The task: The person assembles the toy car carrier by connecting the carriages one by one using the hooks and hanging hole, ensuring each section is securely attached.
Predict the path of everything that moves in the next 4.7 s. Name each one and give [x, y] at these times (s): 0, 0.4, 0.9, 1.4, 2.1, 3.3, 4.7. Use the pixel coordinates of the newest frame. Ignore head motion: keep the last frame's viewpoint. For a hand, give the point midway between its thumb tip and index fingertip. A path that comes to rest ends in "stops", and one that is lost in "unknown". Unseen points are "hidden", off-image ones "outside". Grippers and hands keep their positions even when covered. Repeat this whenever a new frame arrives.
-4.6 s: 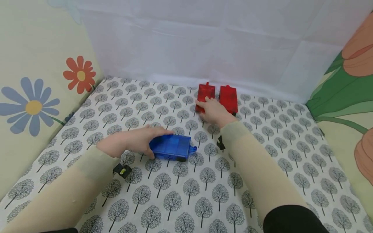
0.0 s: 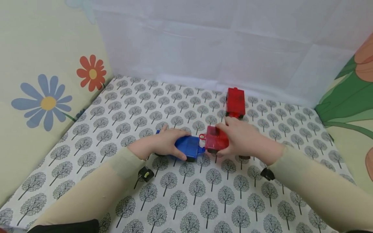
red toy carriage: [223, 140] [226, 150] [226, 153] [225, 154] [225, 155] [226, 156] [233, 158]
right hand: [204, 140] [204, 146] [204, 151] [203, 152] [202, 154] [205, 147] [221, 105]

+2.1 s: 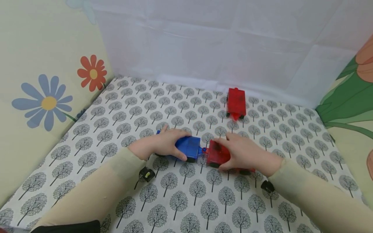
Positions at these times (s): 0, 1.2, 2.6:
red toy carriage: [226, 155] [227, 156] [233, 159]
right hand: [203, 154] [205, 147] [222, 105]

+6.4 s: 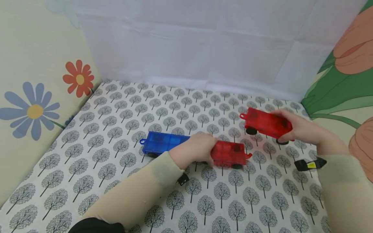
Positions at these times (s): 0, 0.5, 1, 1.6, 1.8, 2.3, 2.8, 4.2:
red toy carriage: [268, 124] [275, 141] [278, 153] [276, 159] [277, 159] [276, 160] [275, 160] [267, 159]
right hand: [259, 126] [265, 143] [269, 153] [267, 158] [268, 158] [268, 159] [267, 159] [258, 159]

